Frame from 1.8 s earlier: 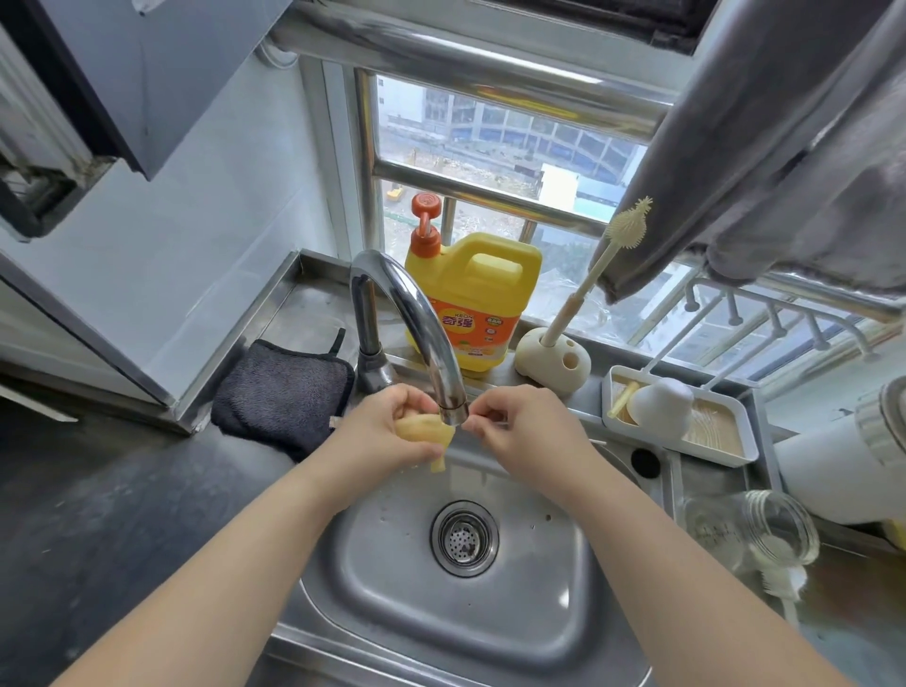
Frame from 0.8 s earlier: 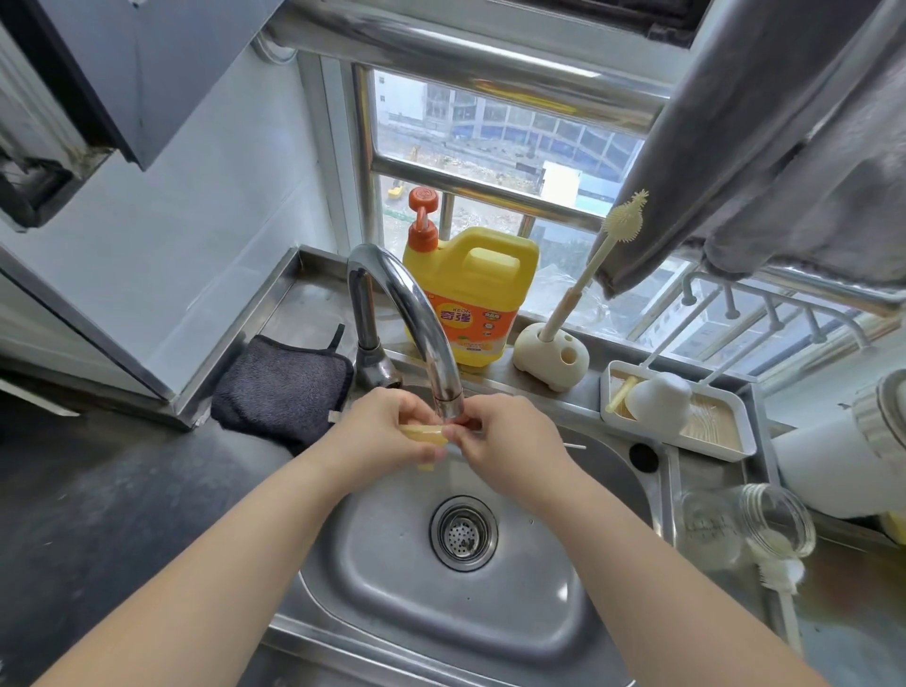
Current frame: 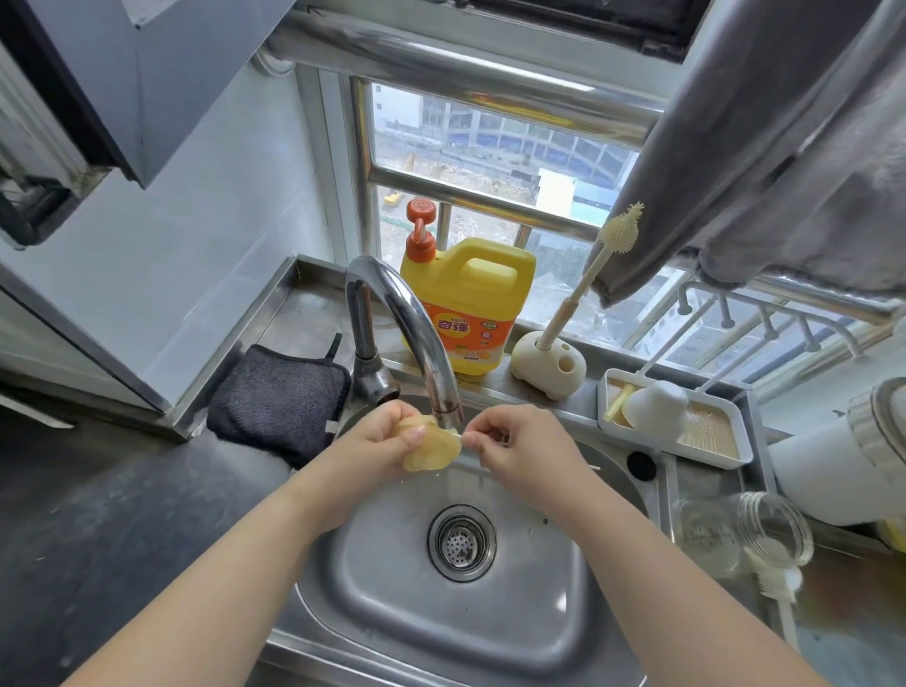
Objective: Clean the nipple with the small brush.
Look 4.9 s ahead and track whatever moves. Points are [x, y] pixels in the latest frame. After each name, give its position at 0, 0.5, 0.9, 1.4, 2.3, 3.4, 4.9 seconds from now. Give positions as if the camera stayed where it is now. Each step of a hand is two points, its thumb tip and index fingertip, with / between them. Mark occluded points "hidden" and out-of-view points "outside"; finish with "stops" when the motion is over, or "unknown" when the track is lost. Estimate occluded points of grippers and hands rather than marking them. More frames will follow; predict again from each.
yellow silicone bottle nipple: [429, 445] [412, 434] [413, 432] [417, 433] [425, 441] [421, 436] [435, 453]
small thin wire brush: [481, 439] [481, 440] [476, 435] [480, 438] [487, 441] [484, 442] [479, 475]
left hand: [435, 439]/[428, 439] [432, 448]/[427, 443] [449, 459]/[429, 439] [440, 450]/[427, 443] [440, 454]/[430, 438] [439, 436]/[427, 421] [443, 465]/[451, 447]
right hand: [462, 433]/[460, 446] [465, 432]/[463, 443] [458, 429]/[462, 442] [465, 432]/[466, 443] [472, 437]/[472, 449] [468, 436]/[466, 449] [481, 465]/[474, 491]

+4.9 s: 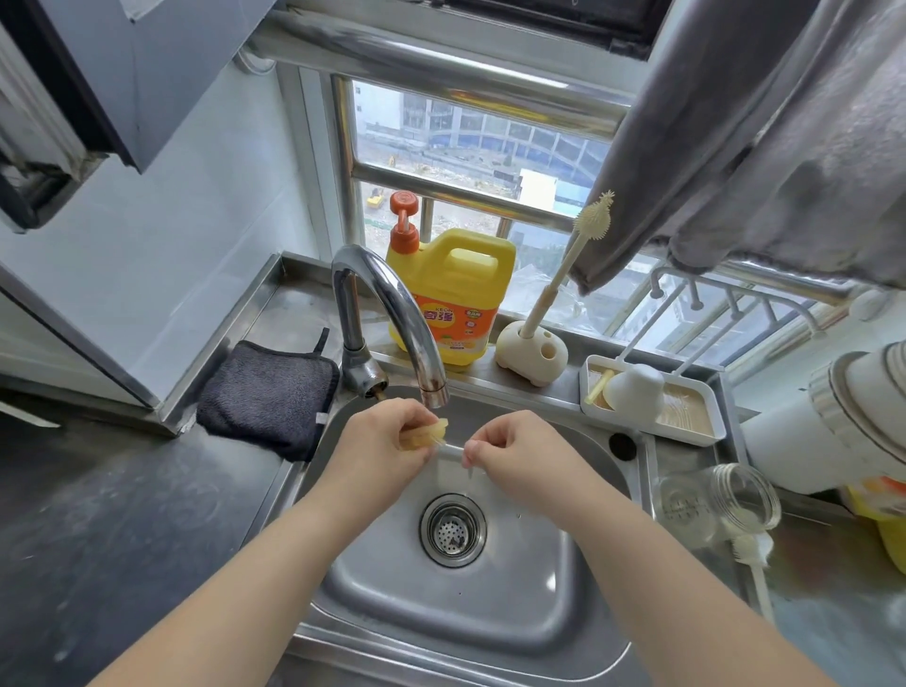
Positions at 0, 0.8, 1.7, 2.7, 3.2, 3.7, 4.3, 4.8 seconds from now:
yellow silicone bottle nipple: [423, 435] [430, 434] [427, 425] [439, 435] [401, 415] [403, 418] [410, 417] [394, 405]
small thin wire brush: [466, 452] [448, 445] [451, 437] [469, 435] [469, 449] [461, 457] [461, 441] [454, 432]
left hand: [431, 446]/[439, 428] [432, 436]/[432, 414] [433, 429]/[430, 412] [427, 425]/[435, 411] [398, 414]/[406, 405] [408, 428]/[407, 408] [413, 426]/[411, 414] [397, 414]/[394, 397]
right hand: [468, 443]/[461, 467] [449, 443]/[440, 456] [452, 427]/[445, 436] [470, 429]/[462, 440] [472, 441]/[463, 454] [468, 450]/[453, 468] [458, 439]/[449, 448] [455, 433]/[452, 445]

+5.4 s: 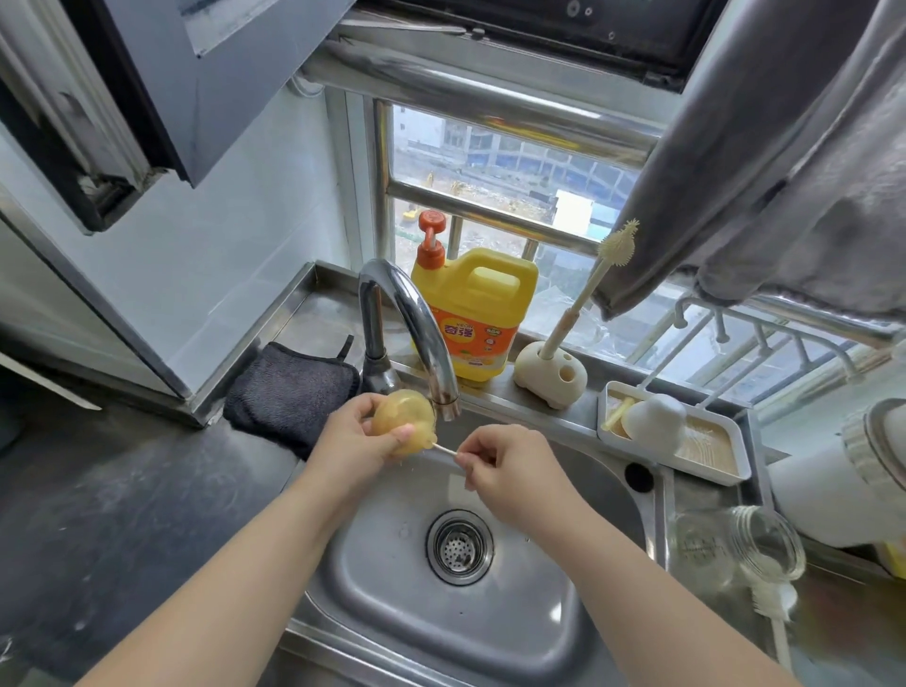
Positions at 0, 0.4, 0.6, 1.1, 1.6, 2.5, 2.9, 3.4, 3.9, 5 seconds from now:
yellow silicone bottle nipple: [405, 421] [425, 429] [424, 447] [429, 469] [409, 434] [410, 428] [455, 507] [561, 504] [711, 447] [716, 450]
small thin wire brush: [457, 455] [468, 453] [465, 451] [462, 458] [464, 452] [499, 461] [544, 490] [640, 525] [817, 521] [759, 501]
left hand: [411, 431]/[405, 412] [443, 453]/[422, 436] [444, 416]/[438, 445] [429, 465]/[436, 455] [411, 444]/[407, 429] [405, 423]/[419, 416] [455, 507]/[458, 489] [556, 501]/[553, 490] [712, 449]/[703, 455] [671, 453]/[677, 460]
right hand: [462, 452]/[455, 465] [464, 449]/[458, 467] [463, 449]/[459, 461] [466, 452]/[455, 456] [467, 451]/[460, 461] [505, 468]/[500, 481] [547, 492]/[541, 509] [640, 529]/[632, 542] [818, 502]/[800, 502] [755, 462]/[755, 466]

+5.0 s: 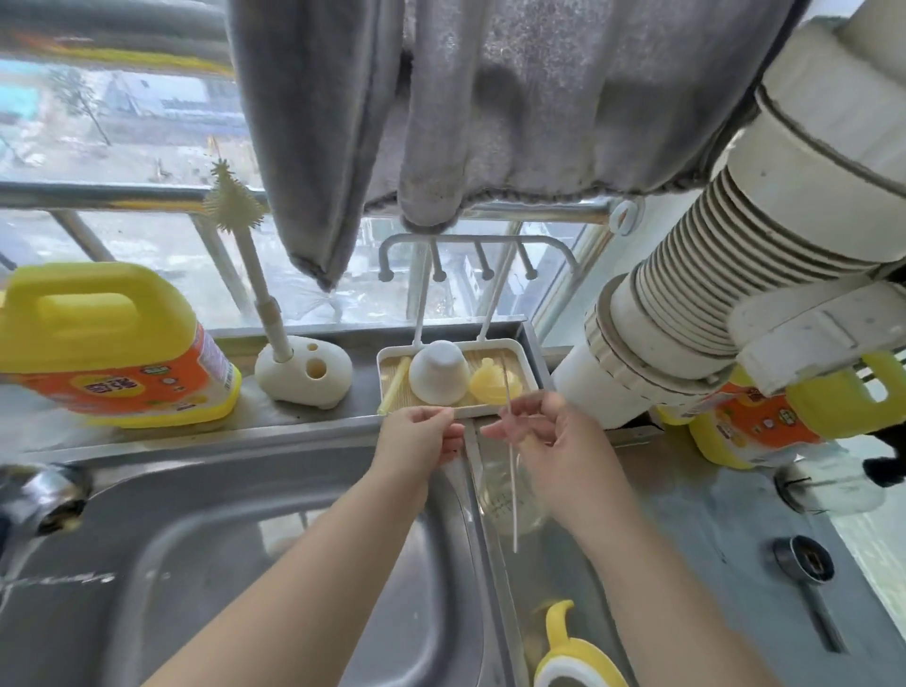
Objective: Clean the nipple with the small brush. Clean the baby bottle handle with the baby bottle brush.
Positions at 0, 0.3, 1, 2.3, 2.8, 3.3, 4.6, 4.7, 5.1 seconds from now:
small thin wire brush: [511, 453] [366, 348] [305, 292] [317, 317] stops
yellow and white bottle handle ring: [576, 669] [576, 669] [576, 669] [576, 669] outside [528, 658] [8, 639] [13, 632] outside
long bottle brush with white sponge head: [579, 518] [579, 518] [579, 518] [579, 518] [598, 517] [595, 579] [135, 581] [135, 569] [24, 624]
left hand: [448, 411]/[454, 417] [306, 417]/[315, 415] [254, 452]/[256, 450] [505, 573]/[515, 581] [564, 682]/[553, 651] [480, 620]/[480, 637] [68, 659]/[57, 611] [73, 649]/[66, 613] [16, 648]/[4, 598]
right hand: [501, 407]/[501, 413] [358, 346]/[351, 347] [311, 288]/[302, 289] [611, 537]/[611, 535] [611, 562]/[613, 566] [613, 657]/[612, 665] [160, 618]/[128, 583] [161, 608]/[142, 551] [101, 637]/[14, 592]

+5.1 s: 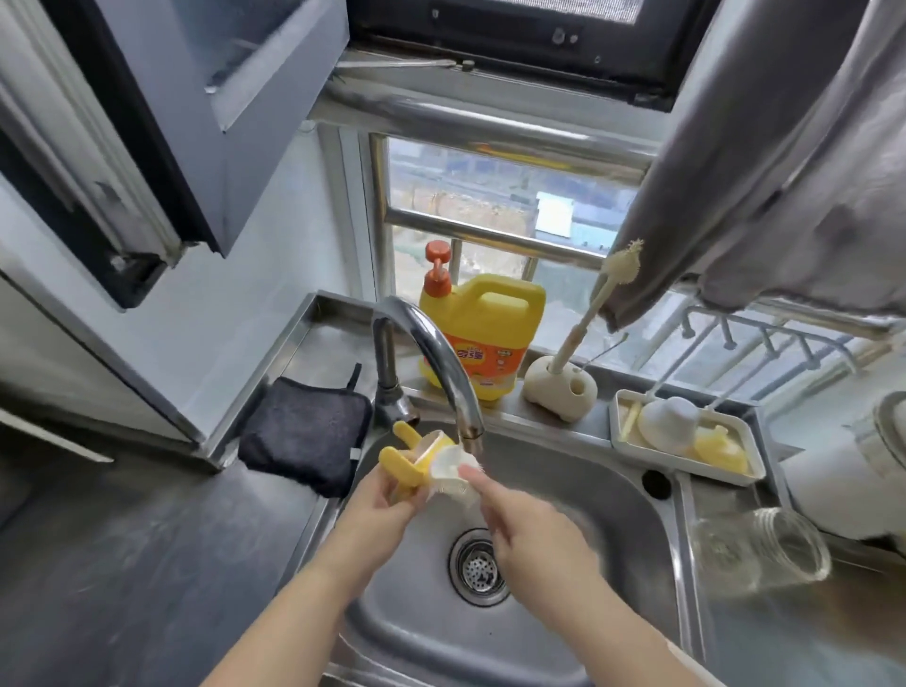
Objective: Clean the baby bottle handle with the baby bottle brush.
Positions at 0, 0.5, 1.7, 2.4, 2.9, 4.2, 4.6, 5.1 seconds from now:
yellow and white bottle handle ring: [422, 459] [439, 467] [440, 474] [425, 473] [440, 474] [442, 467] [440, 474] [460, 492]
long bottle brush with white sponge head: [457, 475] [490, 454] [489, 470] [465, 471] [489, 482] [494, 469] [470, 484] [488, 462]
left hand: [435, 488]/[439, 457] [449, 495]/[449, 474] [452, 499]/[447, 467] [432, 451]/[426, 463] [404, 443]/[419, 444] [423, 451]/[434, 459] [444, 449]/[450, 464] [461, 500]/[472, 478]
right hand: [488, 502]/[453, 455] [504, 466]/[482, 424] [505, 487]/[484, 441] [486, 495]/[463, 448] [509, 508]/[486, 463] [508, 498]/[491, 449] [490, 506]/[464, 452] [505, 484]/[485, 438]

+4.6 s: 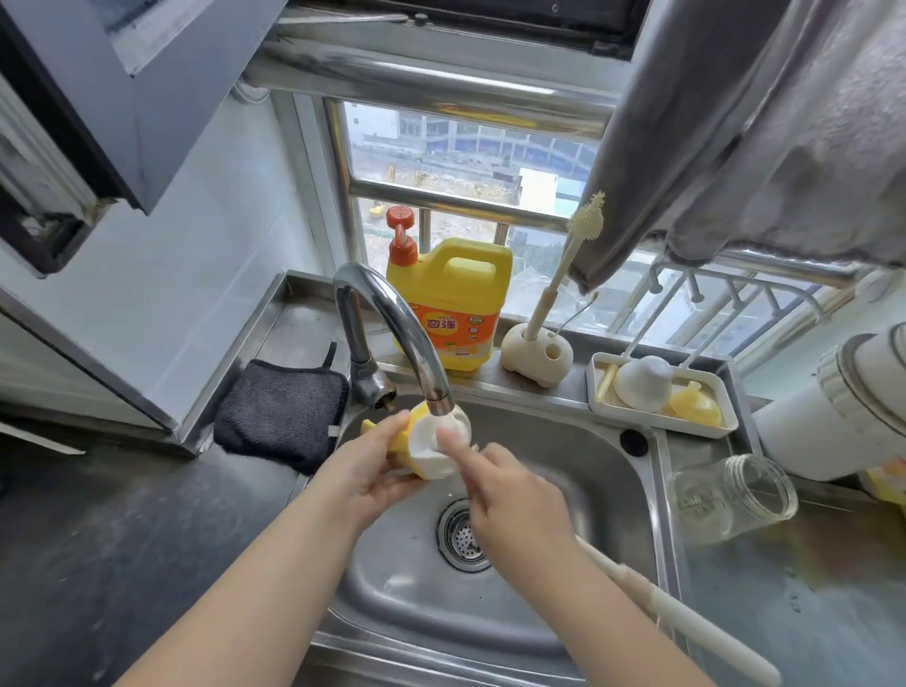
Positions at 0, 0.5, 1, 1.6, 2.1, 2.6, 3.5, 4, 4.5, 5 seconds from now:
yellow and white bottle handle ring: [412, 439] [434, 455] [416, 451] [436, 447] [438, 449] [430, 452] [427, 435] [426, 438] [451, 458] [435, 450]
long bottle brush with white sponge head: [443, 446] [461, 425] [444, 444] [466, 415] [469, 415] [461, 425] [465, 432] [459, 445] [471, 423] [467, 440]
left hand: [417, 415]/[425, 430] [436, 464]/[446, 442] [428, 445]/[447, 427] [445, 448]/[466, 432] [444, 426]/[462, 432] [453, 454]/[457, 428] [453, 425]/[459, 423] [422, 399]/[454, 415] [447, 422]/[480, 429] [443, 436]/[452, 442]
right hand: [463, 466]/[434, 415] [478, 445]/[458, 402] [467, 475]/[439, 419] [479, 442]/[459, 386] [481, 441]/[461, 388] [474, 448]/[452, 390] [479, 459]/[461, 408] [481, 472]/[462, 413] [490, 448]/[477, 393] [486, 469]/[474, 412]

